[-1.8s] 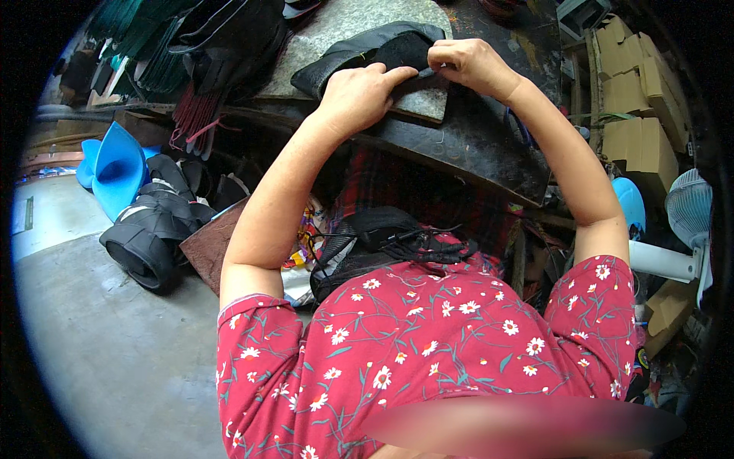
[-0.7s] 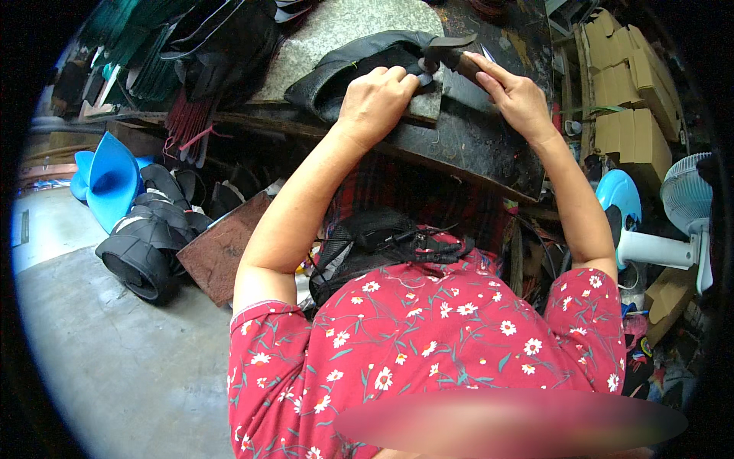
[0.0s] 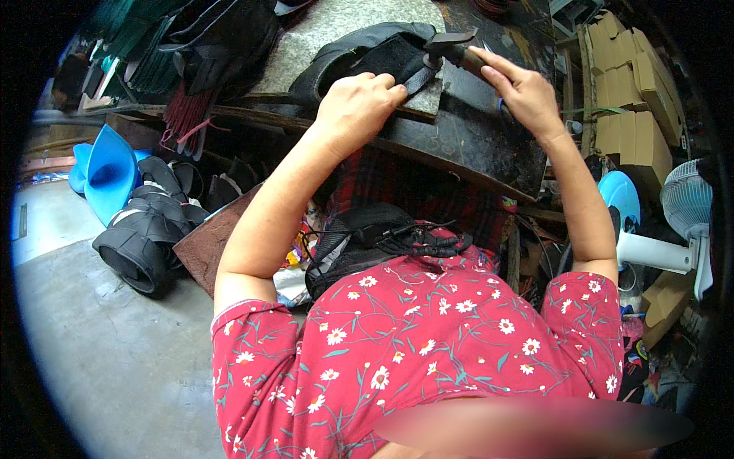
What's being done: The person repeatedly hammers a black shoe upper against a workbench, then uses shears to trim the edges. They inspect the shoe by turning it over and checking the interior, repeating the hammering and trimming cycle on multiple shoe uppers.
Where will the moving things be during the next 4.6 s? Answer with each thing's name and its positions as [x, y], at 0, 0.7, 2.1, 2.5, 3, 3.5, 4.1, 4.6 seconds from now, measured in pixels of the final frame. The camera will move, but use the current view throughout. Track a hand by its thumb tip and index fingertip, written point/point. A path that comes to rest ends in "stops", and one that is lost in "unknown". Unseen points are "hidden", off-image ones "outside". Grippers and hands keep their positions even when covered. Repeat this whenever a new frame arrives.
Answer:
black leather shoe upper: [362, 57] [364, 58] [375, 50] [370, 55] [360, 64] [365, 52] [379, 61] [374, 48]
wooden-handled hammer: [461, 55] [449, 71] [453, 58] [446, 63] [439, 72] [461, 36] [486, 31] [450, 60]
left hand: [384, 102]/[399, 91] [387, 98]/[398, 90] [395, 92]/[400, 84] [368, 93]/[366, 85] [385, 109]/[391, 99] [400, 83]/[401, 82] [391, 107]/[399, 100] [404, 85]/[400, 79]
right hand: [486, 69]/[477, 47] [467, 85]/[461, 63] [471, 72]/[463, 51] [463, 83]/[456, 61] [458, 84]/[449, 66] [481, 62]/[471, 39] [498, 57]/[488, 35] [466, 75]/[459, 58]

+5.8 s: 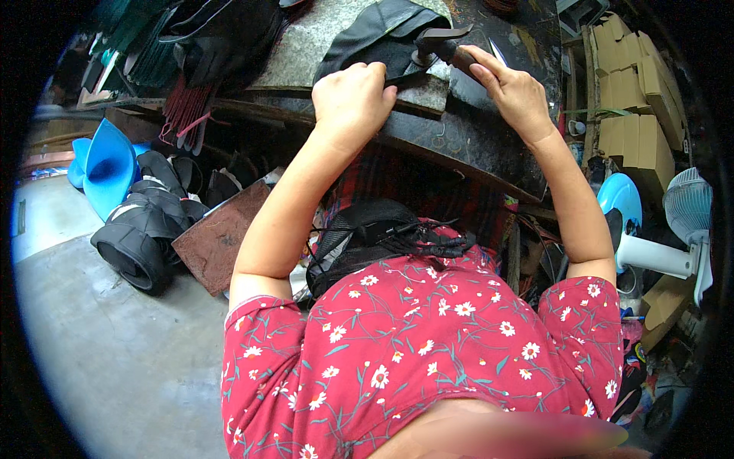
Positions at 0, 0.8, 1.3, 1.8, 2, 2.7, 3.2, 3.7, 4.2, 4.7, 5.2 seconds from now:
black leather shoe upper: [381, 41] [384, 29] [392, 38] [391, 27] [395, 29] [392, 61] [395, 66] [400, 48] [397, 47] [399, 44] [382, 23]
wooden-handled hammer: [454, 53] [451, 35] [468, 18] [453, 33] [452, 50] [461, 53] [487, 33] [445, 30] [471, 18] [445, 28] [446, 6]
left hand: [388, 86]/[378, 76] [406, 69]/[407, 67] [403, 98]/[401, 94] [410, 74]/[406, 74] [407, 88]/[402, 79] [424, 44]/[431, 28] [422, 44]/[423, 31] [370, 9]/[372, 6] [373, 8]/[373, 8] [379, 11]/[376, 10] [432, 50]/[423, 43]
right hand: [471, 72]/[465, 52] [468, 52]/[461, 34] [492, 37]/[484, 16] [473, 57]/[465, 34] [469, 65]/[464, 46] [483, 66]/[473, 46] [506, 65]/[497, 35] [463, 41]/[453, 19] [491, 35]/[483, 15] [459, 40]/[456, 28] [458, 19]/[457, 5]

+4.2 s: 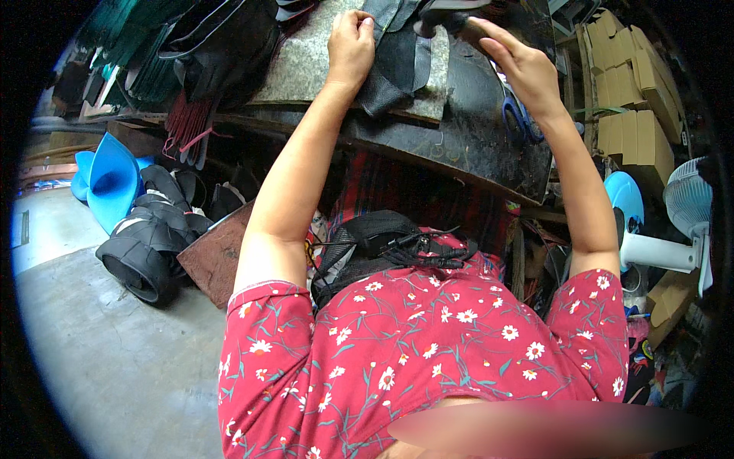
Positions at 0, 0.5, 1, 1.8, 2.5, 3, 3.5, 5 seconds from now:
black leather shoe upper: [393, 57] [395, 55] [378, 34] [369, 52] [412, 118] [412, 125] [419, 125] [403, 47]
wooden-handled hammer: [464, 25] [439, 37] [440, 14] [487, 34] [533, 61] stops
left hand: [368, 19]/[368, 19] [374, 22]/[371, 21] [427, 59]/[418, 52] [402, 62]/[413, 57] [381, 91]/[374, 74] [377, 91]/[389, 80] [376, 90]/[403, 87] [400, 59]/[391, 88]
right hand: [485, 42]/[476, 21] [454, 48]/[450, 35] [452, 26]/[450, 12] [480, 57]/[475, 23] [431, 83]/[432, 67] [439, 94]/[431, 84] [445, 90]/[430, 83] [416, 74]/[431, 76]

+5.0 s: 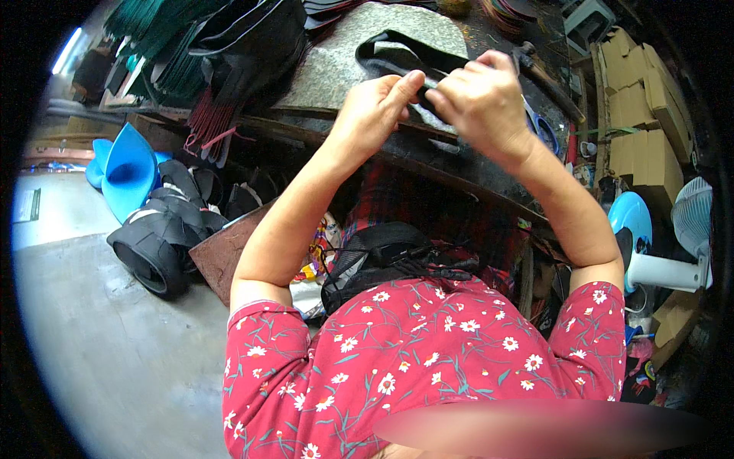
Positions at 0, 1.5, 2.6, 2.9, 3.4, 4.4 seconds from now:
black leather shoe upper: [422, 67] [440, 112] [425, 105] [442, 129] [449, 147] [453, 156]
left hand: [419, 79]/[409, 106] [392, 95]/[408, 73] [385, 85]/[382, 76] [407, 107]/[407, 100] [431, 117]/[427, 108] [445, 115]/[442, 110]
right hand: [434, 94]/[448, 97] [460, 67]/[455, 73] [456, 47]/[444, 47] [485, 74]/[471, 73] [484, 93]/[473, 90] [466, 115]/[457, 106]

